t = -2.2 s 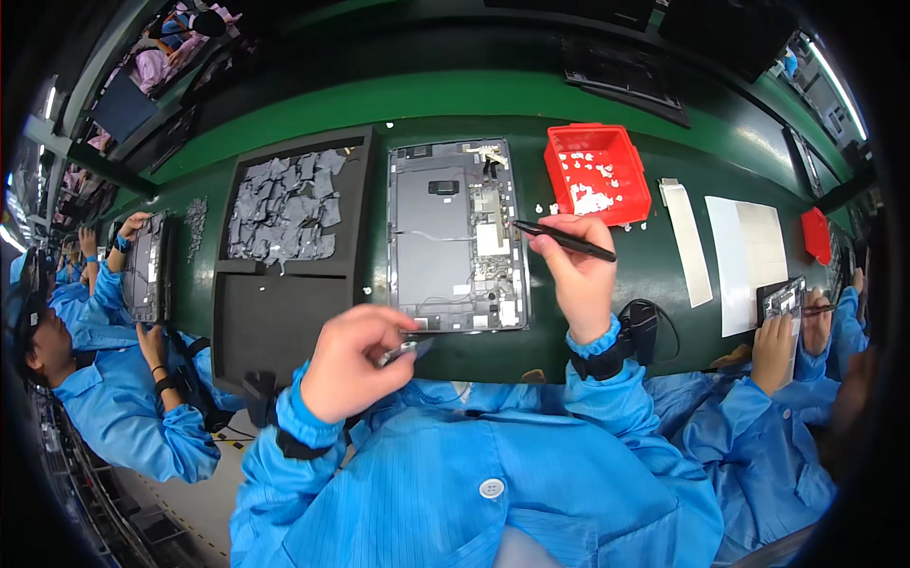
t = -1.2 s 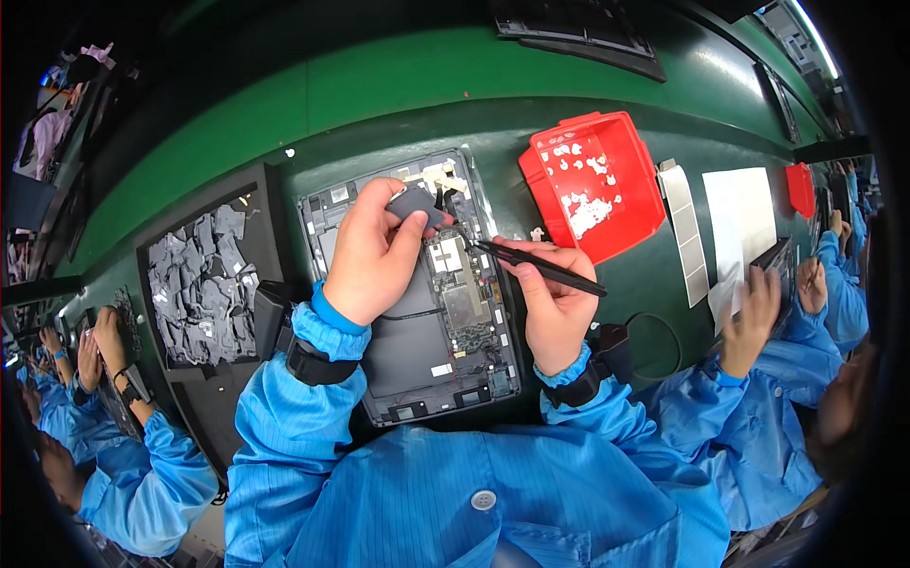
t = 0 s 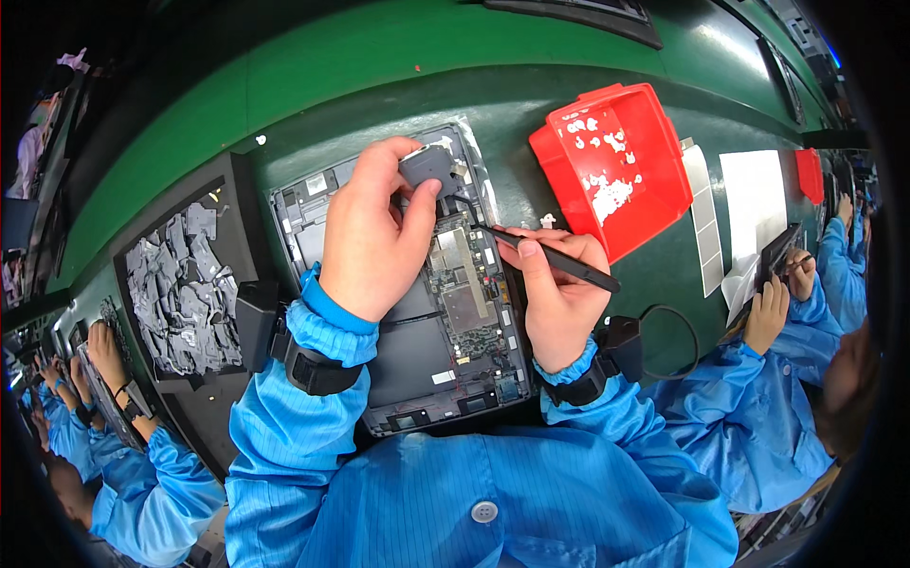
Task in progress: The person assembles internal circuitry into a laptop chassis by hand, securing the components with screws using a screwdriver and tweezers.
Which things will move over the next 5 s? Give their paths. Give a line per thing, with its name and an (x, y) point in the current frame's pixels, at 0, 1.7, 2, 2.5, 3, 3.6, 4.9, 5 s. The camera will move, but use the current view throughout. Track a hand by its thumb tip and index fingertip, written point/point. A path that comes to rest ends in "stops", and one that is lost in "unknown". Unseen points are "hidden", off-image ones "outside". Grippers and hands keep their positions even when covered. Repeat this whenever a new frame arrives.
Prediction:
black tweezers: (552, 257) (515, 274) (549, 267) (616, 264) (569, 238) (558, 231) (536, 232) (543, 235)
open gray laptop chassis: (412, 288) (412, 288) (412, 288) (374, 249) (227, 43) (164, 85) stops
open gray laptop chassis: (576, 10) (576, 10) (576, 10) (576, 10) (576, 10) outside (409, 242) (420, 243)
left hand: (427, 187)/(414, 150) (450, 218)/(413, 134) (359, 259)/(292, 193) (229, 184)/(274, 174) (182, 58)/(170, 81) (413, 4)/(363, 5) (314, 178)/(354, 88) (330, 162)/(371, 84)
right hand: (521, 242)/(539, 246) (491, 254)/(513, 260) (512, 255)/(530, 241) (598, 245)/(604, 227) (548, 234)/(571, 202) (534, 233)/(560, 198) (528, 230)/(531, 202) (533, 233)/(538, 206)

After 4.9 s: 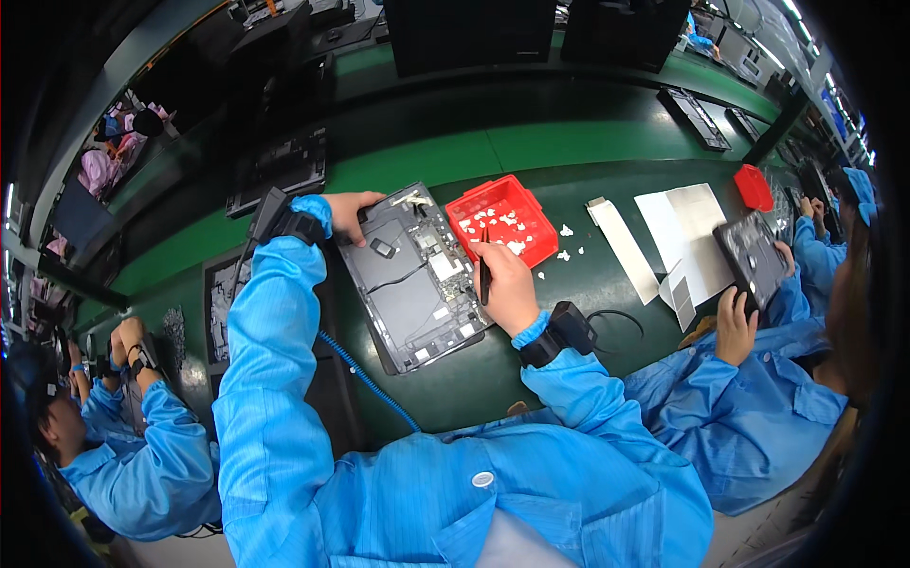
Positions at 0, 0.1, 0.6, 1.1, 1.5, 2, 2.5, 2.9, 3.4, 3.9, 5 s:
black tweezers: (485, 266) (488, 265) (488, 308) (476, 307) (479, 302) (544, 274) (501, 319) (500, 325) (495, 330) (497, 331) (506, 328)
left hand: (361, 248)/(386, 200) (372, 239)/(395, 198) (458, 298)/(460, 293) (468, 302)/(466, 297) (467, 306)/(467, 300) (454, 313)/(457, 304) (451, 322)/(452, 314) (451, 333)/(456, 323) (454, 342)/(460, 327) (453, 347)/(463, 329) (314, 288)/(314, 275)
right hand: (481, 266)/(478, 247) (482, 265)/(481, 247) (490, 314)/(494, 310) (474, 311)/(476, 307) (485, 299)/(487, 294) (514, 276)/(522, 266) (479, 323)/(484, 310) (477, 324)/(483, 315) (476, 325)/(483, 318) (475, 327)/(481, 320) (484, 327)/(493, 318)

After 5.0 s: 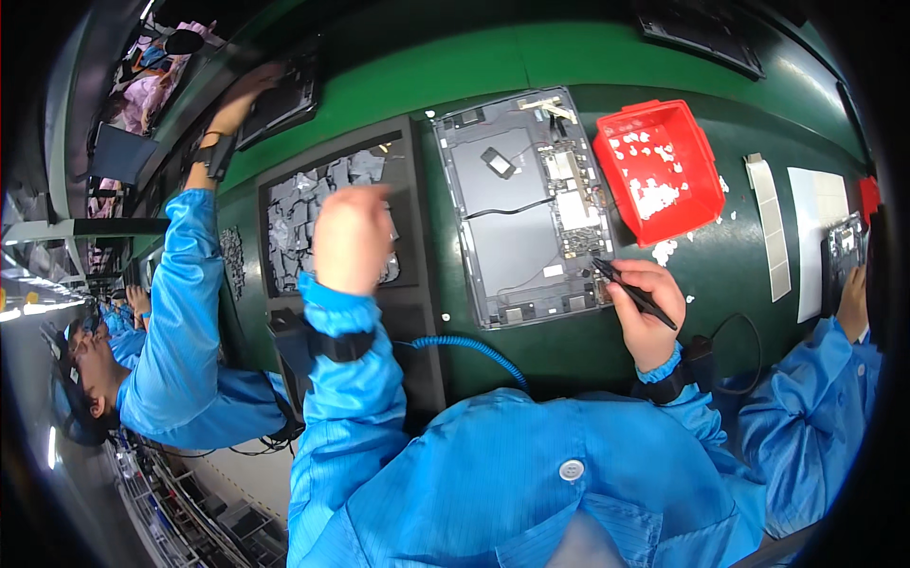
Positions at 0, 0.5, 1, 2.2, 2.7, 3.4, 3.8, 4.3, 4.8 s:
black tweezers: (637, 295) (650, 265) (651, 243) (620, 183) (624, 185) (624, 188) (620, 188) (614, 195) (602, 199)
small gray cover plate: hidden hidden (405, 185) (520, 129) (519, 132) (526, 124) (531, 121) stops
left hand: (394, 210)/(394, 193) (372, 195)/(342, 198) (407, 191)/(410, 173) (530, 127)/(535, 119) (529, 130)/(533, 121) (535, 125)/(532, 108) (540, 125)/(536, 106) (533, 127)/(528, 110) (551, 158)/(525, 103)
right hand: (610, 287)/(625, 280) (622, 255)/(633, 245) (625, 236)/(638, 219) (593, 181)/(612, 173) (594, 177)/(606, 171) (592, 173)/(606, 174) (590, 173)/(603, 180) (587, 177)/(603, 186) (579, 181)/(594, 185)

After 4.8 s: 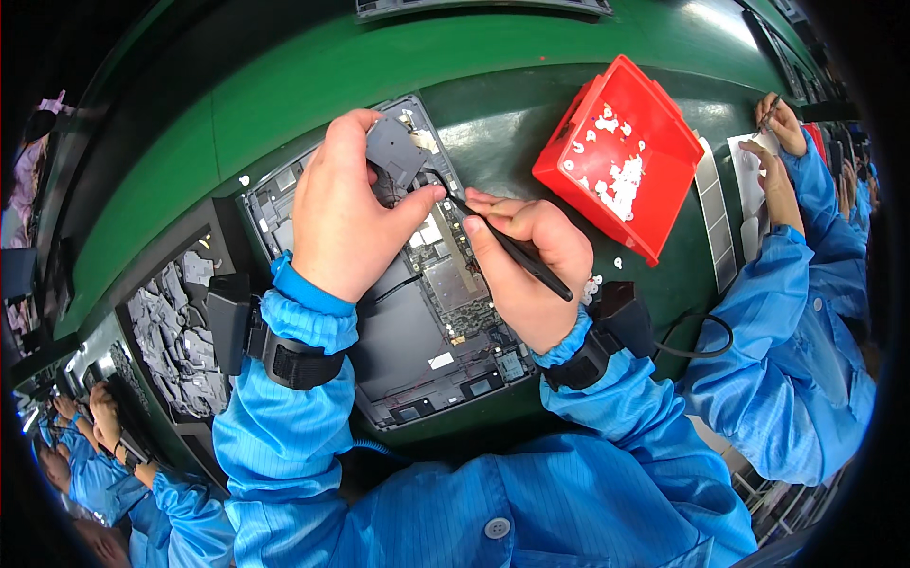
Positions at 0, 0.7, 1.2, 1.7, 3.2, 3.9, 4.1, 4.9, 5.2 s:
black tweezers: (509, 247) (522, 222) (546, 222) (532, 222) (689, 328) (527, 325) (527, 331) (597, 308) (554, 353)
open gray laptop chassis: (398, 273) (387, 274) (250, 145) (136, 139) stops
open gray laptop chassis: (483, 6) (483, 6) (483, 6) (483, 6) (425, 288) (393, 308) stops
left hand: (427, 190)/(377, 122) (304, 276)/(262, 249) (146, 149)/(168, 136) (272, 23)/(246, 31) (353, 187)/(344, 148) (482, 327)/(487, 316) (493, 322)/(489, 309) (465, 349)/(472, 339) (458, 362)/(466, 357)
right hand: (472, 225)/(494, 230) (475, 207)/(494, 198) (502, 202)/(516, 190) (494, 207)/(512, 196) (678, 310)/(685, 284) (504, 329)/(503, 319) (507, 329)/(511, 326) (547, 316)/(564, 304) (507, 365)/(525, 350)

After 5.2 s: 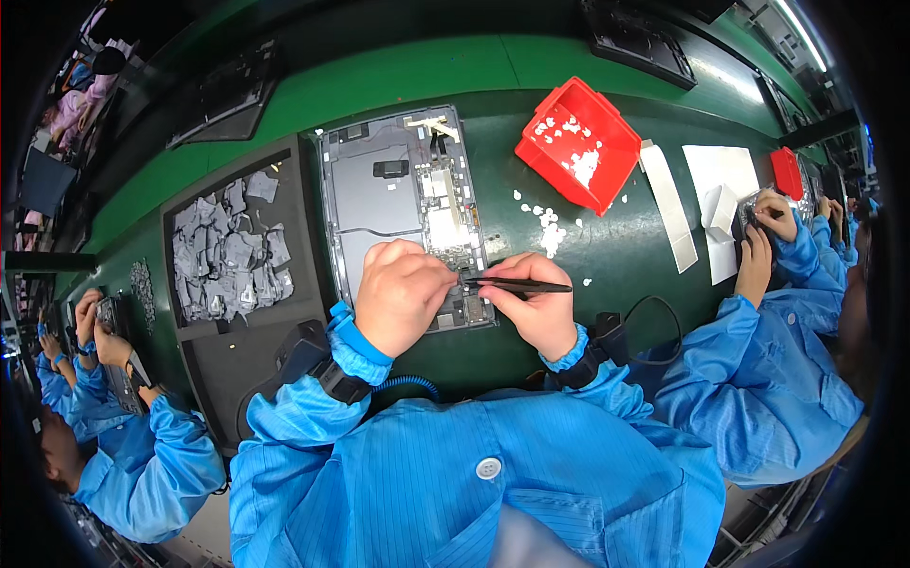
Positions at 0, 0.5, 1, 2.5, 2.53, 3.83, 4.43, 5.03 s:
black tweezers: (522, 285) (512, 301) (507, 311) (512, 318) (512, 319) (520, 310) (512, 323) (504, 325)
left hand: (444, 285)/(451, 277) (447, 301)/(454, 291) (452, 320)/(456, 305) (453, 323)/(458, 311) (452, 323)/(458, 311) (432, 310)/(455, 289) stops
right hand: (483, 292)/(498, 281) (478, 296)/(498, 290) (477, 303)/(494, 296) (478, 309)/(499, 302) (477, 310)/(498, 302) (486, 305)/(510, 298) (474, 311)/(494, 306) (472, 312)/(488, 306)

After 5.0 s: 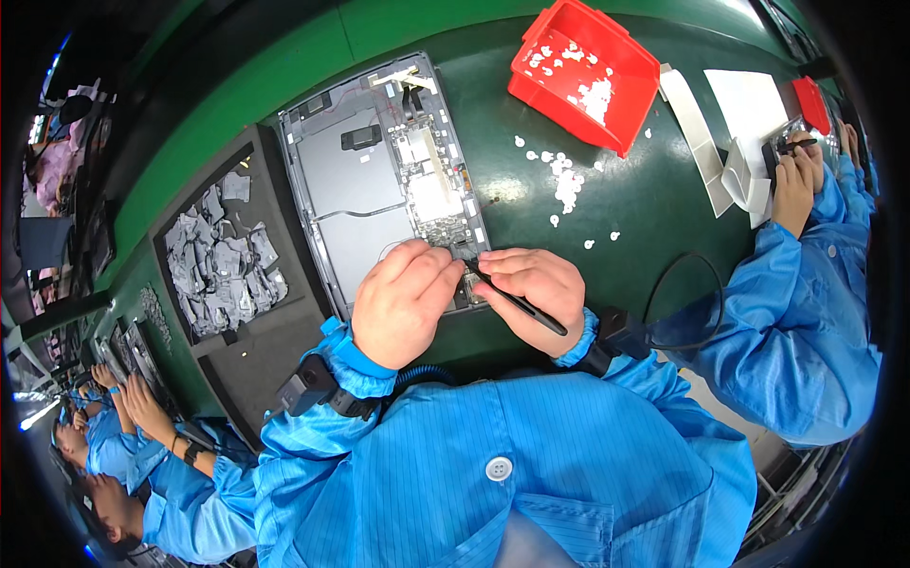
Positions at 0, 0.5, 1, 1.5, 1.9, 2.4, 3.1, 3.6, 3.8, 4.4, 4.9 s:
black tweezers: (519, 301) (519, 299) (551, 275) (547, 223) (522, 168) (488, 168) (514, 148) (516, 149) (515, 154) (510, 162) (500, 175)
small gray cover plate: hidden hidden hidden hidden (238, 176) (337, 113) (383, 120) (386, 121) (386, 106) (393, 95) (392, 95)
left hand: (439, 289)/(458, 262) (447, 298)/(459, 271) (310, 263)/(334, 237) (249, 193)/(238, 180) (237, 191)/(222, 188) (340, 116)/(349, 108) (390, 129)/(388, 115) (395, 129)/(391, 115) (396, 119)/(389, 101) (399, 108)/(381, 76) (397, 108)/(381, 78)
right hand: (481, 288)/(498, 281) (480, 290)/(502, 282) (500, 270)/(519, 256) (509, 227)/(518, 204) (480, 169)/(492, 146) (460, 159)/(474, 147) (486, 149)/(501, 136) (483, 153)/(498, 138) (482, 151)/(500, 144) (476, 156)/(501, 157) (467, 166)/(491, 161)

